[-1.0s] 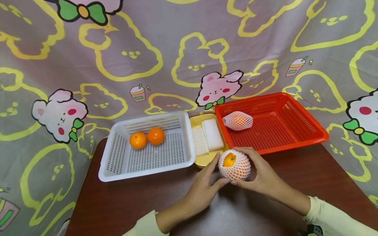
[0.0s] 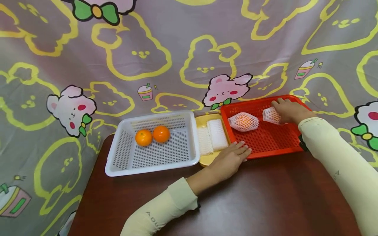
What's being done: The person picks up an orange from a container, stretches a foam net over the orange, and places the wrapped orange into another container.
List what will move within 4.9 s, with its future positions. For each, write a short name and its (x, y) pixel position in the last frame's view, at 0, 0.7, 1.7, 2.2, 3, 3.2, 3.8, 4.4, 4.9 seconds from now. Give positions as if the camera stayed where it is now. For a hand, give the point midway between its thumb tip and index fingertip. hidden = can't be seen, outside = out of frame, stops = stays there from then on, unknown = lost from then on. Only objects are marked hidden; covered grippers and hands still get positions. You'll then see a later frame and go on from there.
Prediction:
orange: (161, 134) (161, 134) (161, 135) (161, 134) (170, 125) (184, 129) (224, 178) (226, 194) (225, 195)
left hand: (249, 155) (249, 155) (157, 128) (161, 132) (171, 125) (185, 129) (225, 178) (226, 194) (226, 195)
right hand: (277, 115) (272, 116) (185, 122) (163, 130) (173, 125) (188, 129) (228, 178) (229, 196) (228, 197)

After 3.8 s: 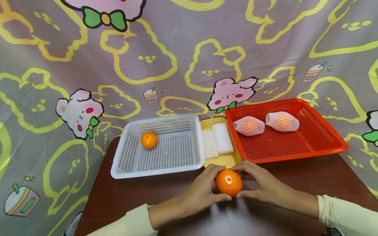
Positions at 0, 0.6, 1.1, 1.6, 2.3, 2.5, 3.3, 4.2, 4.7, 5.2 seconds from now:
orange: (229, 183) (231, 199) stops
white foam net sleeve: (209, 144) (209, 144) (209, 144) (209, 144) (209, 144) (209, 144) (207, 143) (223, 161) (230, 176) (227, 185)
left hand: (229, 182) (231, 199) (231, 199) (230, 200) (229, 200) (229, 199) (229, 198) (222, 162) (227, 169) (228, 171)
right hand: (233, 183) (234, 201) (233, 202) (233, 202) (208, 142) (210, 141) (209, 139) (228, 160) (233, 170) (228, 172)

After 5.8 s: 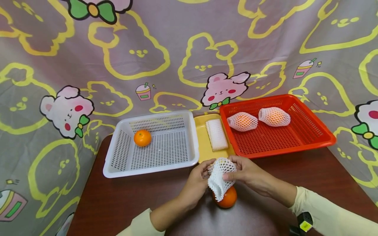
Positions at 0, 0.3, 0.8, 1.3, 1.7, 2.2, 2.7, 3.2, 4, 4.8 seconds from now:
orange: (225, 195) (225, 195) (225, 195) (225, 195) (225, 191) (225, 186) (222, 182) (220, 180) (227, 171) (230, 170)
white foam net sleeve: (221, 177) (223, 175) (224, 180) (224, 194) (224, 194) (225, 189) (222, 184) (220, 182) (226, 175) (229, 173)
left hand: (218, 170) (217, 171) (208, 171) (207, 185) (210, 185) (210, 181) (208, 177) (211, 173) (211, 166) (224, 169)
right hand: (221, 172) (225, 172) (232, 170) (234, 184) (234, 182) (235, 173) (232, 170) (233, 172) (228, 170) (230, 170)

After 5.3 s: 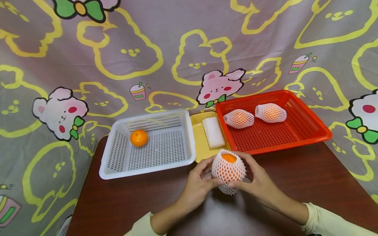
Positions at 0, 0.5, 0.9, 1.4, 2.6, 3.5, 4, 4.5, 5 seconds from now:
orange: (229, 168) (235, 159) (256, 132) (282, 120) hidden (288, 127) stops
orange: (139, 138) (139, 138) (139, 138) (139, 138) (139, 138) (137, 138) (141, 139) (152, 140) (165, 135)
white foam net sleeve: (229, 170) (235, 160) (256, 133) (280, 121) hidden (289, 127) stops
left hand: (222, 168) (222, 160) (225, 156) (242, 153) (230, 144) (134, 133) (139, 137) (151, 139) (167, 134)
right hand: (230, 168) (238, 159) (257, 134) (280, 122) unknown

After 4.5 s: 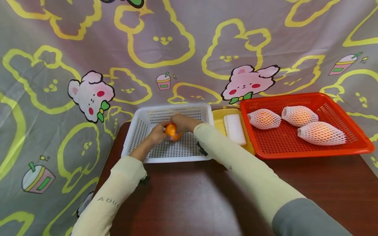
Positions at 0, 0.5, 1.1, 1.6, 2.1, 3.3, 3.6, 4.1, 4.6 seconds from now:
orange: (172, 131) (187, 127) (231, 144) (244, 184) (241, 187) stops
white foam net sleeve: (235, 129) (235, 129) (235, 129) (235, 129) (235, 129) (235, 129) (234, 123) (230, 122) (235, 129)
left hand: (171, 130) (188, 126) (228, 142) (241, 181) (238, 185) (238, 187) (239, 187) (238, 187) (241, 174)
right hand: (173, 130) (189, 126) (235, 143) (247, 184) (243, 188) (233, 130) (235, 125) (235, 118) (230, 122)

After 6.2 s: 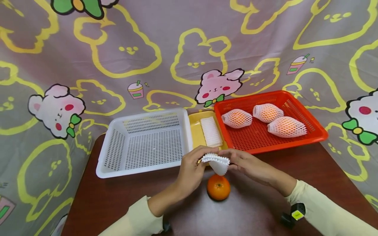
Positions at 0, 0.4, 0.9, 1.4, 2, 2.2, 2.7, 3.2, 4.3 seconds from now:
orange: (219, 187) (219, 187) (219, 187) (219, 187) (219, 187) (219, 187) (219, 187) (218, 182) (215, 175)
white foam net sleeve: (217, 163) (215, 164) (219, 165) (219, 168) (223, 165) (221, 168) (218, 186) (217, 186) (215, 177)
left hand: (216, 154) (214, 156) (210, 151) (212, 156) (210, 160) (205, 160) (205, 180) (205, 180) (201, 169)
right hand: (223, 155) (218, 159) (214, 158) (214, 160) (229, 152) (230, 159) (228, 177) (228, 174) (228, 165)

